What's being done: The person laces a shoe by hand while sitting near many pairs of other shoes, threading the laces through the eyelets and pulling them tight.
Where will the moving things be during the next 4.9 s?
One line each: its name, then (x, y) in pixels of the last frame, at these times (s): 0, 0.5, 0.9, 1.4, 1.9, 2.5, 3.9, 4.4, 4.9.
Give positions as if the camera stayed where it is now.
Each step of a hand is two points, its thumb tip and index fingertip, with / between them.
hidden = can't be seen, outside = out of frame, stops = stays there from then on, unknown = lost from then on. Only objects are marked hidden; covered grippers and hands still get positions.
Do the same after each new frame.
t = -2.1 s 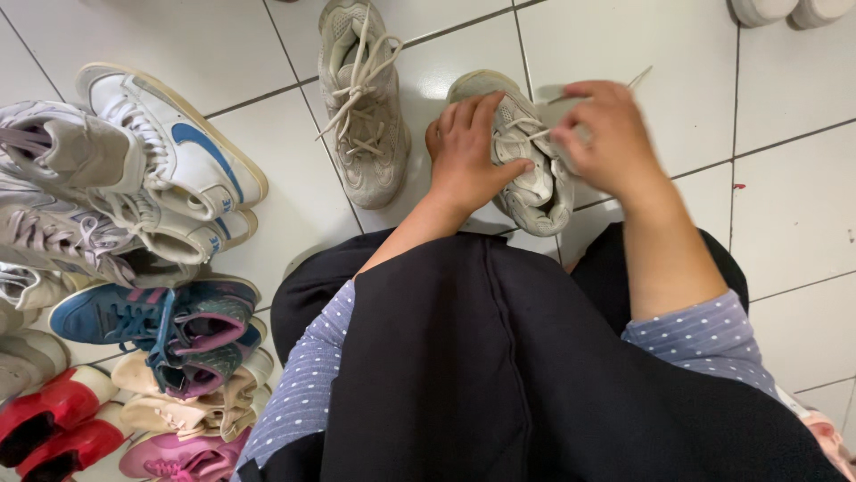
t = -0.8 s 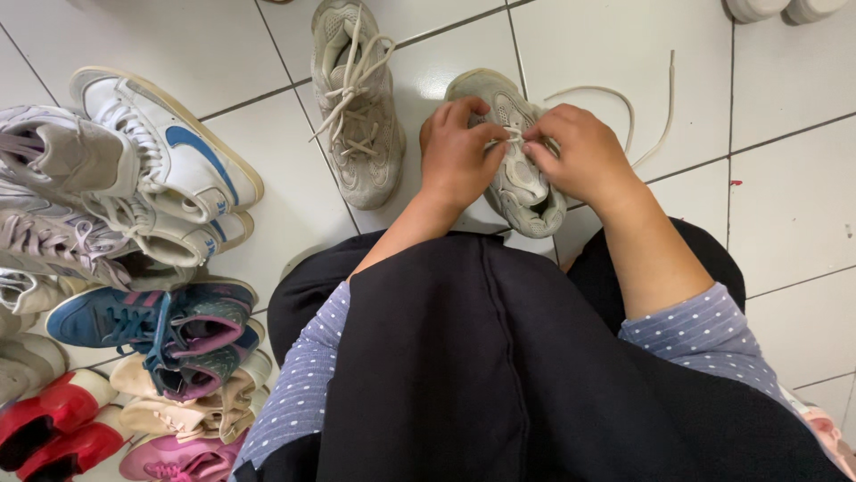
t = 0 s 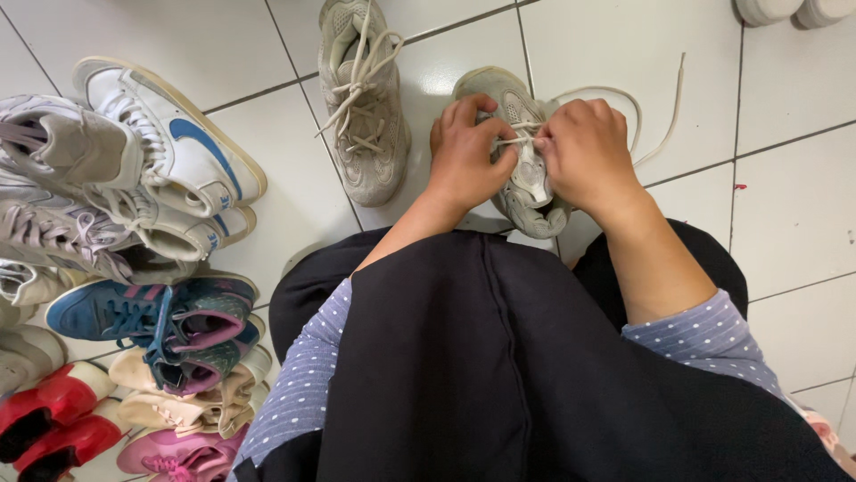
beige sneaker: (518, 151) (519, 151) (518, 151) (519, 151) (521, 152) (520, 153) (516, 162) (519, 175) (511, 182)
cream shoelace: (530, 137) (528, 133) (528, 132) (528, 132) (551, 139) (563, 121) (543, 145) (564, 158) (543, 121)
left hand: (514, 151)/(508, 142) (513, 144)/(507, 142) (513, 145)/(511, 142) (512, 149)/(506, 142) (495, 144)/(496, 139) (520, 154)/(508, 113) (512, 179)/(512, 110) (516, 174)/(532, 121) (539, 156)/(532, 81)
right hand: (542, 144)/(549, 139) (540, 144)/(541, 137) (539, 131)/(549, 132) (541, 127)/(563, 134) (566, 144)/(573, 146) (572, 122)/(584, 118) (545, 150)/(543, 140) (576, 117)/(563, 93) (542, 116)/(541, 115)

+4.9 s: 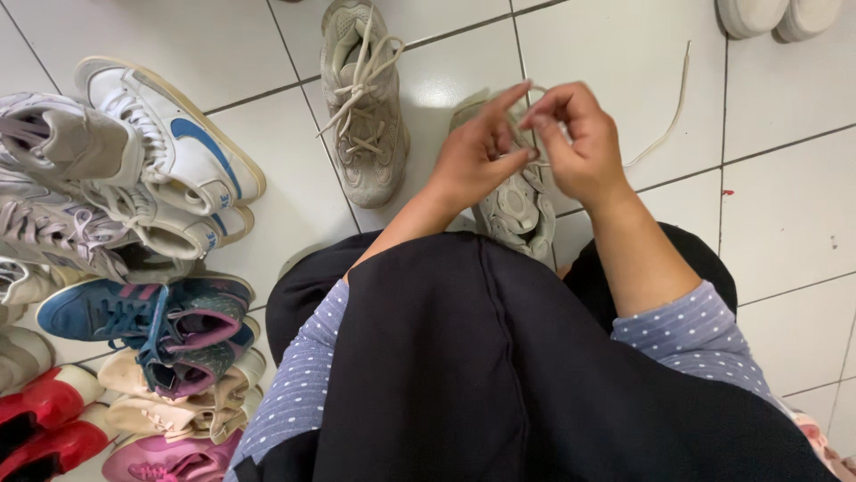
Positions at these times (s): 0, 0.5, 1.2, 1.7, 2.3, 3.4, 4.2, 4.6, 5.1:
beige sneaker: (507, 181) (496, 178) (504, 176) (509, 178) (510, 176) (512, 174) (509, 170) stops
cream shoelace: (538, 120) (501, 121) (512, 142) (512, 143) (516, 143) (522, 142) (521, 138) (536, 126) (530, 136)
left hand: (534, 156)/(527, 82) (378, 95)/(388, 98) (506, 153)/(509, 150) (505, 164)/(495, 161) (511, 156)/(500, 159) (514, 155)/(508, 161) (517, 151)/(510, 152) (516, 153)/(503, 135) (513, 153)/(490, 89)
right hand: (537, 115)/(536, 114) (518, 137)/(519, 131) (523, 153)/(522, 148) (524, 153)/(523, 149) (527, 150)/(525, 149) (531, 147)/(529, 148) (530, 146)/(526, 137) (553, 108)/(552, 108) (632, 92)/(630, 71)

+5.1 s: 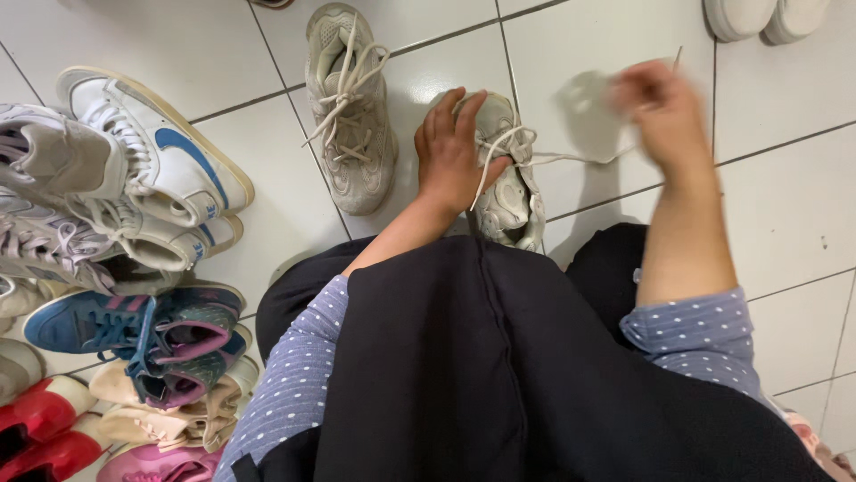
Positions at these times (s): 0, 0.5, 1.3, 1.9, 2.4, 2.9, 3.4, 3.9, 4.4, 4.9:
beige sneaker: (503, 171) (500, 173) (502, 174) (501, 174) (498, 177) (499, 184) (498, 197) stops
cream shoelace: (522, 145) (519, 142) (522, 147) (567, 139) (562, 135) (540, 129) (521, 163) (519, 164) (516, 174) (513, 166)
left hand: (504, 160)/(481, 98) (494, 140)/(473, 91) (529, 195)/(493, 88) (510, 197)/(495, 97) (510, 200)/(488, 94) (517, 201)/(488, 92) (499, 200)/(471, 112) (491, 201)/(465, 130) (483, 207)/(465, 143) (481, 206)/(460, 148)
right hand: (622, 101)/(620, 81) (524, 149)/(517, 150) (520, 145)/(529, 144) (699, 73)/(707, 62) (614, 98)/(619, 101) (543, 148)/(531, 122) (518, 166)/(515, 164) (521, 158)/(530, 167) (516, 174)/(513, 167) (512, 161)/(518, 165)

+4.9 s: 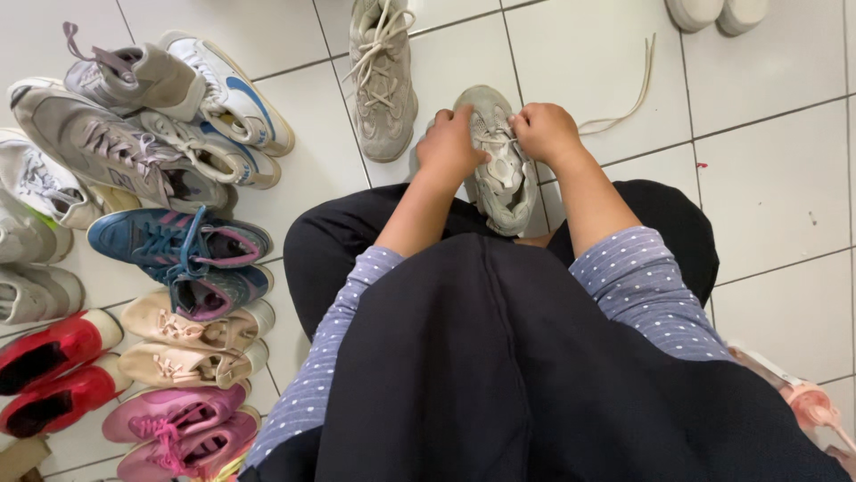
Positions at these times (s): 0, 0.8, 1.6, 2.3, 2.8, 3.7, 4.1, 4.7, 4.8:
beige sneaker: (498, 159) (498, 155) (501, 154) (504, 153) (502, 153) (501, 140) (501, 133) stops
cream shoelace: (514, 130) (513, 131) (519, 132) (528, 125) (587, 122) (560, 97) (543, 103) stops
left hand: (485, 158)/(467, 108) (488, 158)/(479, 125) (491, 159)/(483, 124) (494, 156)/(507, 122) (486, 142)/(483, 128) (484, 142)/(479, 133) (488, 132)/(481, 123) stops
right hand: (513, 120)/(518, 128) (515, 133)/(512, 125) (514, 117)/(523, 140) (532, 123)/(535, 127) (827, 39)/(828, 34) (616, 59)/(615, 58) (546, 84)/(545, 80) (553, 96)/(550, 87) (555, 97)/(551, 89)

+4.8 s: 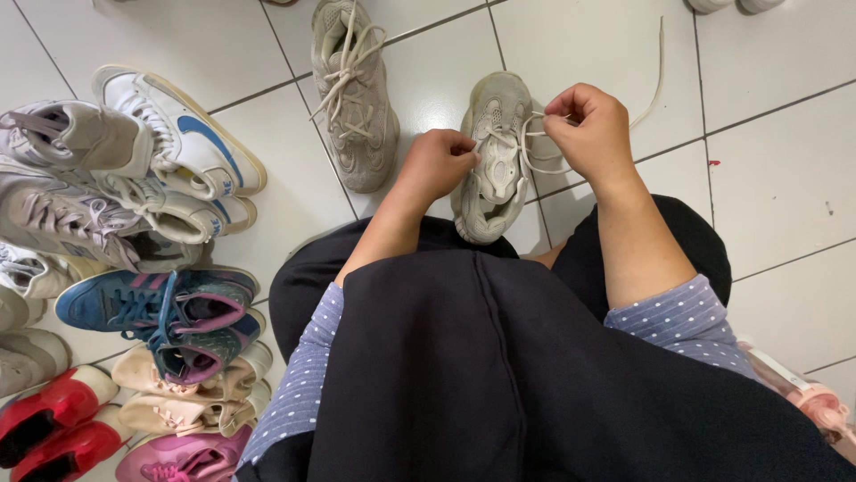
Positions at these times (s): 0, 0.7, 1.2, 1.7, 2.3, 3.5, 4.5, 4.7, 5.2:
cream shoelace: (540, 130) (547, 136) (512, 147) (520, 150) (521, 148) (514, 133) (543, 116) (542, 116) (504, 135)
left hand: (474, 158)/(475, 148) (476, 159)/(474, 150) (480, 156)/(472, 147) (501, 168)/(473, 145) (484, 143)/(480, 143) (481, 154)/(474, 148) stops
right hand: (552, 120)/(547, 111) (552, 124)/(564, 125) (492, 214)/(480, 211) (441, 263)/(451, 261) (451, 261)/(451, 256) (519, 134)/(518, 127) (504, 149)/(512, 144) (506, 149)/(514, 144) (508, 141)/(509, 142)

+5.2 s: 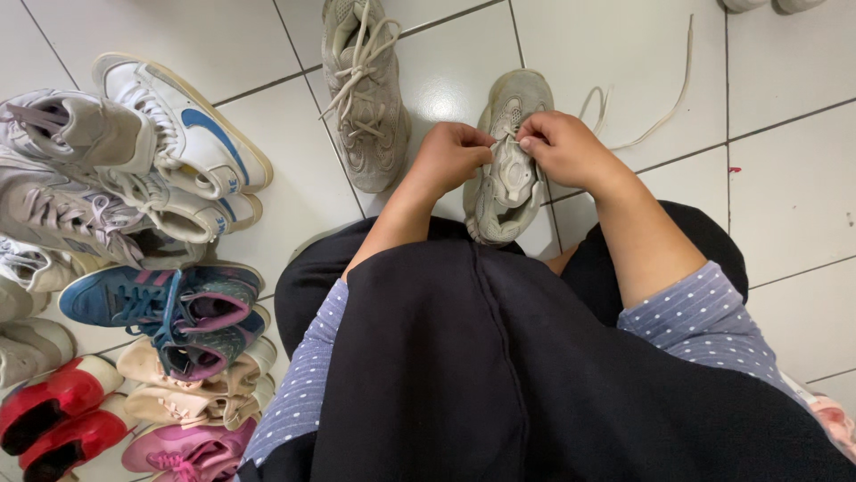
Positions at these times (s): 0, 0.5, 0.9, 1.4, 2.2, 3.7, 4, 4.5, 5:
cream shoelace: (519, 137) (519, 137) (515, 138) (557, 118) (513, 139) (562, 126) (573, 121) (540, 127) (515, 130)
left hand: (489, 158)/(491, 148) (493, 158)/(491, 148) (493, 159)/(490, 148) (492, 158)/(492, 148) (506, 157)/(500, 145) (493, 159)/(490, 146) (493, 158)/(490, 146) (495, 160)/(495, 147) (483, 122)/(493, 142)
right hand: (523, 143)/(523, 144) (524, 144)/(530, 147) (519, 145)/(527, 147) (519, 148)/(526, 145) (522, 146)/(519, 147) (502, 160)/(507, 155) (501, 151)/(509, 146) (480, 191)/(474, 187) (500, 182)/(530, 131)

